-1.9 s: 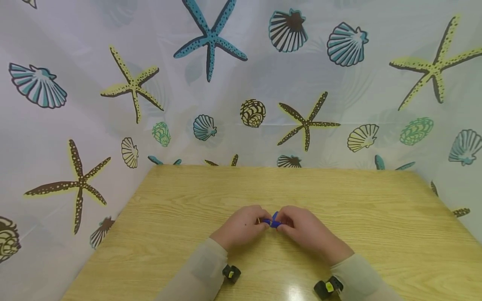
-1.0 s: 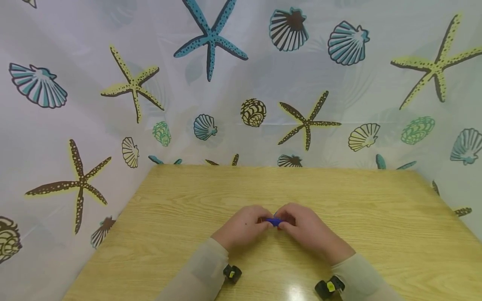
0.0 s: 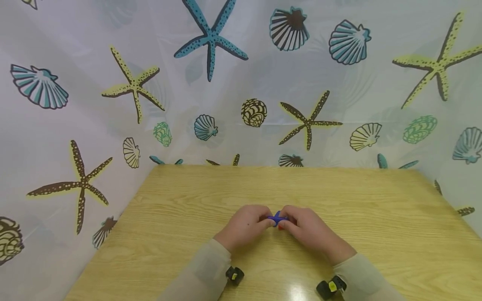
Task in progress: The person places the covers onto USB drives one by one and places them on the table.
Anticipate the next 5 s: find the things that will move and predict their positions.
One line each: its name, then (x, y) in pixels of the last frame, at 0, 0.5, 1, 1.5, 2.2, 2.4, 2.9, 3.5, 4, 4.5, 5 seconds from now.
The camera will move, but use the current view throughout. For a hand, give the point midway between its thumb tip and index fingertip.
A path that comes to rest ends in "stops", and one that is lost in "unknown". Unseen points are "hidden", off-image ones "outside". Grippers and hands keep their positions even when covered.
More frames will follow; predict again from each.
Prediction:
blue USB drive: (282, 218) (283, 218) (299, 204) (304, 212) stops
blue USB cap: (272, 218) (273, 217) (293, 199) (299, 207) stops
white USB cap: hidden hidden hidden hidden (253, 225) (253, 225) (253, 225) (253, 218) (255, 214) stops
left hand: (274, 219) (274, 218) (271, 217) (271, 217) (252, 210) (253, 213) (255, 223) (256, 216) (258, 212) stops
right hand: (277, 218) (279, 218) (298, 203) (303, 208) (302, 205) (302, 206) (301, 207) (299, 209) (294, 224) (294, 232) (293, 230)

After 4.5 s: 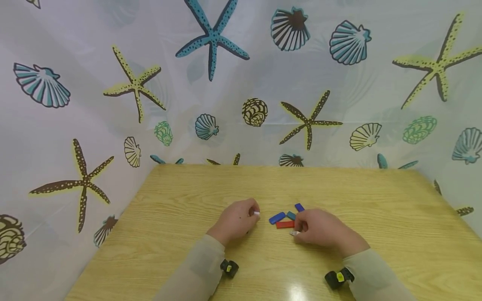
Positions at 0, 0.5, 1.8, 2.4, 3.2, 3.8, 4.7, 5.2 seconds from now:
white USB drive: (298, 233) (296, 231) (283, 225) (280, 228) (280, 224) (280, 221) (300, 205) (300, 213)
white USB cap: (257, 213) (258, 214) (270, 221) (272, 225) (272, 221) (272, 219) (294, 200) (295, 209)
left hand: (260, 212) (261, 212) (275, 220) (276, 222) (272, 220) (275, 218) (269, 215) (268, 215)
right hand: (294, 231) (294, 228) (278, 221) (278, 224) (277, 220) (278, 219) (298, 203) (298, 210)

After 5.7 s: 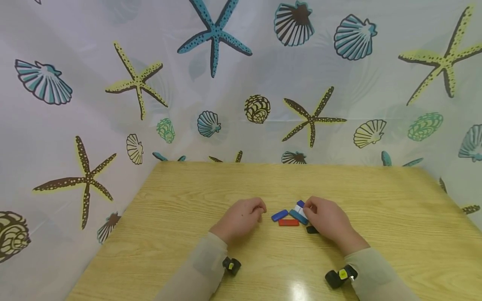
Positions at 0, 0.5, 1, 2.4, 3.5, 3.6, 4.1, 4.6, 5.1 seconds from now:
black USB drive: (313, 230) (313, 230) (313, 230) (313, 230) (313, 225) (314, 222) (305, 216) (302, 224) (287, 218)
black USB cap: hidden (249, 228) hidden hidden (258, 208) (258, 207) (261, 209) (263, 212) (266, 215)
left hand: (265, 208) (252, 214) (249, 219) (255, 212) (261, 206) (262, 206) (264, 207) (266, 210) (269, 214)
right hand: (303, 206) (303, 204) (301, 206) (299, 214) (309, 225) (307, 223) (300, 215) (297, 215) (290, 213)

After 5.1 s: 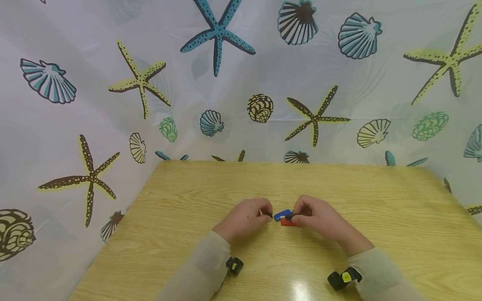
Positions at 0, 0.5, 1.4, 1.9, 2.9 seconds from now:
black USB drive: (290, 217) (285, 219) (286, 216) (284, 218) (300, 217)
black USB cap: (269, 215) (274, 219) (273, 213) (276, 217) (293, 211)

